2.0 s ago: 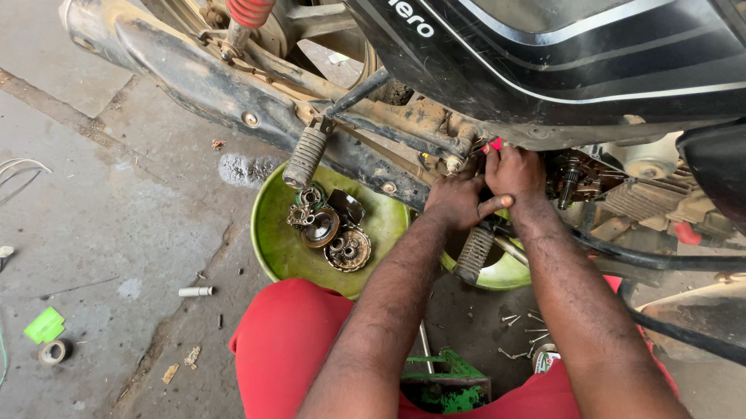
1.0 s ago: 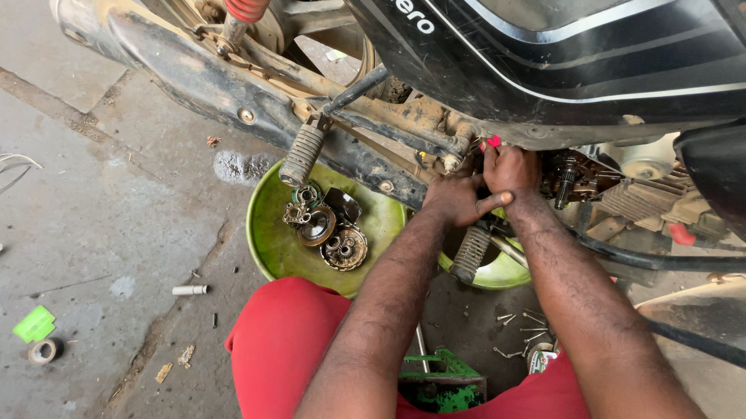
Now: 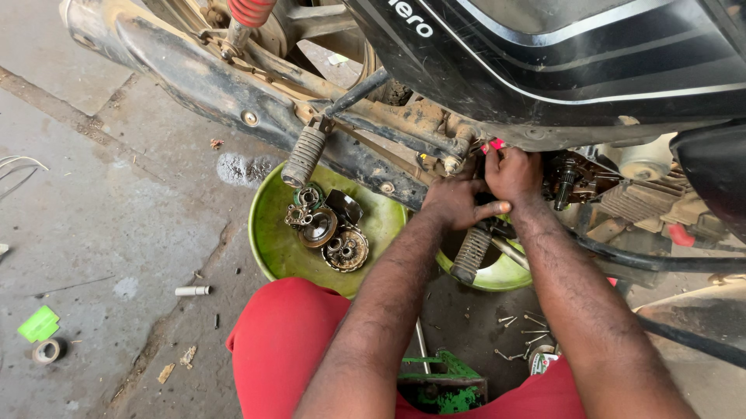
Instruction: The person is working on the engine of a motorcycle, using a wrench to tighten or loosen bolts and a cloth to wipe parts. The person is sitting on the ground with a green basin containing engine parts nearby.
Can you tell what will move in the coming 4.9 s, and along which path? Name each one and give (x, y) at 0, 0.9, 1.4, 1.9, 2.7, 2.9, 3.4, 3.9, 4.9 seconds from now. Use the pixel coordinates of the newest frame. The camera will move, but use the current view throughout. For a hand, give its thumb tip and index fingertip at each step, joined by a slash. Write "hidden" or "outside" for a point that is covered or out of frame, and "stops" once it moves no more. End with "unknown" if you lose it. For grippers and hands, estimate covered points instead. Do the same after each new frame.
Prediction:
right hand: (488, 149)/(496, 157) (489, 147)/(494, 156) (487, 146)/(491, 156) (485, 151)/(495, 162) (485, 149)/(494, 160) (486, 149)/(493, 156) (484, 147)/(493, 149) (482, 149)/(494, 150) (489, 151)/(498, 140)

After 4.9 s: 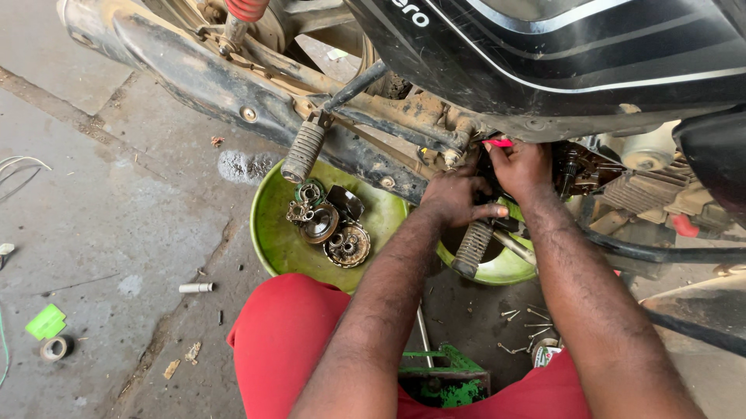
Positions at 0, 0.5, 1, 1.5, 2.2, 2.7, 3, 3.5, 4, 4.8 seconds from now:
right hand: (489, 146)/(498, 135) (484, 147)/(499, 155) (486, 143)/(495, 154) (488, 145)/(496, 146) (488, 142)/(491, 141) (491, 144)/(488, 141) (491, 144)/(488, 142) (491, 147)/(489, 143) (493, 151)/(493, 145) (488, 156)/(489, 150)

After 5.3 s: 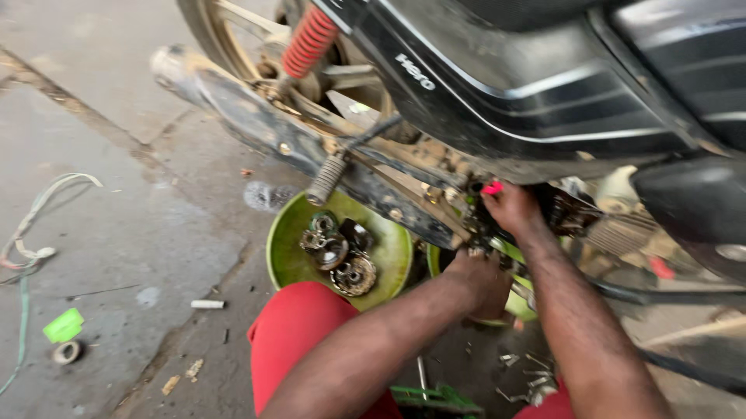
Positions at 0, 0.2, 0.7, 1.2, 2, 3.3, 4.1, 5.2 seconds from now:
pink-handled scraper knife: (492, 189) (497, 188) (492, 192) (494, 190) (493, 191) (490, 191) (526, 254) hidden
left hand: (519, 330)/(502, 279) (514, 414)/(511, 355) (485, 392)/(490, 338) (482, 395)/(495, 340) (478, 397)/(488, 339) (475, 394)/(474, 349) (481, 372)/(473, 334) (477, 409)/(468, 370)
right hand: (485, 196)/(494, 183) (490, 193)/(495, 183) (491, 195)/(491, 187) (494, 189)/(494, 190) (493, 190)/(495, 192) (492, 191)/(488, 181) (530, 258)/(515, 237) (517, 200)/(505, 193)

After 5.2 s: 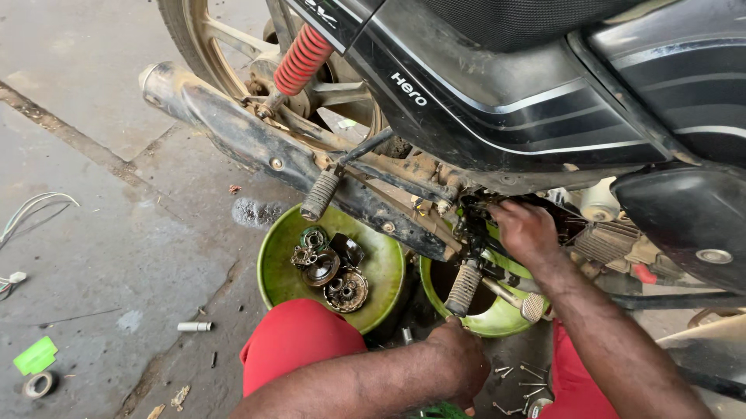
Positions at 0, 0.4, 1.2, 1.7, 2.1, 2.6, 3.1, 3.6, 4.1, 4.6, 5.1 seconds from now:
left hand: (467, 417)/(457, 379) (467, 414)/(461, 375) (465, 414)/(467, 378) (466, 414)/(464, 378) (465, 412)/(462, 375) (464, 412)/(469, 378) (465, 410)/(462, 372) (463, 410)/(461, 373) (461, 410)/(463, 374) (463, 411)/(466, 374) (465, 412)/(472, 371)
right hand: (501, 210)/(489, 204) (484, 210)/(477, 201) (478, 204)/(474, 199) (474, 202)/(476, 199) (478, 204)/(477, 201) (475, 205)/(477, 203) (478, 203)/(477, 204) (479, 204)/(479, 205) (477, 202)/(479, 204) stops

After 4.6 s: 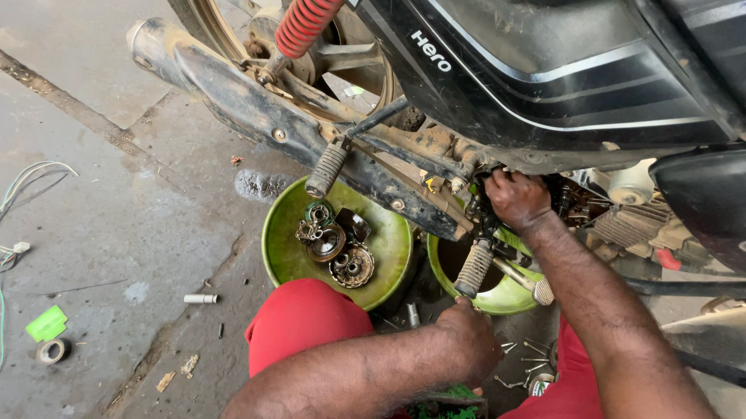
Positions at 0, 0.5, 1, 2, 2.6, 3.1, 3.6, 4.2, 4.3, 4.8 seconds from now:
left hand: (472, 399)/(475, 360) (474, 399)/(481, 356) (470, 397)/(474, 347) (470, 398)/(489, 349) (469, 400)/(485, 348) (472, 402)/(480, 354) stops
right hand: (488, 181)/(490, 180) (488, 181)/(496, 177) (505, 229)/(514, 230) (485, 197)/(490, 204) (485, 193)/(492, 204) (486, 199)/(485, 199) (488, 196)/(486, 189) (487, 200)/(486, 190) (488, 204)/(486, 193) (489, 198)/(486, 191)

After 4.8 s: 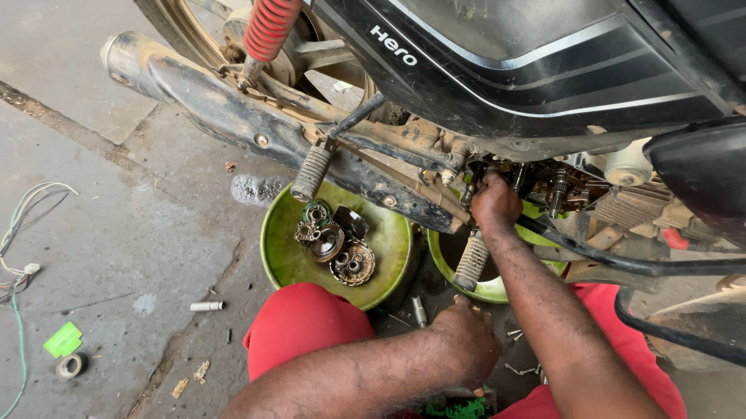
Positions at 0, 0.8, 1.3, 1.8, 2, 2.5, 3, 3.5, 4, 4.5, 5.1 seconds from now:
pink-handled scraper knife: hidden hidden hidden hidden hidden (486, 189) (514, 204) (549, 243) (547, 252) (545, 260) (525, 222)
left hand: (477, 400)/(491, 348) (477, 400)/(490, 349) (478, 402)/(484, 354) (476, 401)/(482, 351) (477, 401)/(484, 356) (475, 398)/(473, 351) (474, 396)/(480, 344) (466, 400)/(478, 343) (460, 396)/(467, 337) (455, 384)/(461, 330) (463, 382)/(468, 326)
right hand: (484, 188)/(481, 181) (488, 190)/(482, 182) (487, 185)/(489, 173) (489, 182)/(488, 168) (490, 185)/(490, 173) (488, 197)/(494, 196) (514, 204)/(519, 206) (550, 245)/(553, 241) (535, 298)/(536, 294) (563, 254)/(569, 244) (548, 218)/(546, 222)

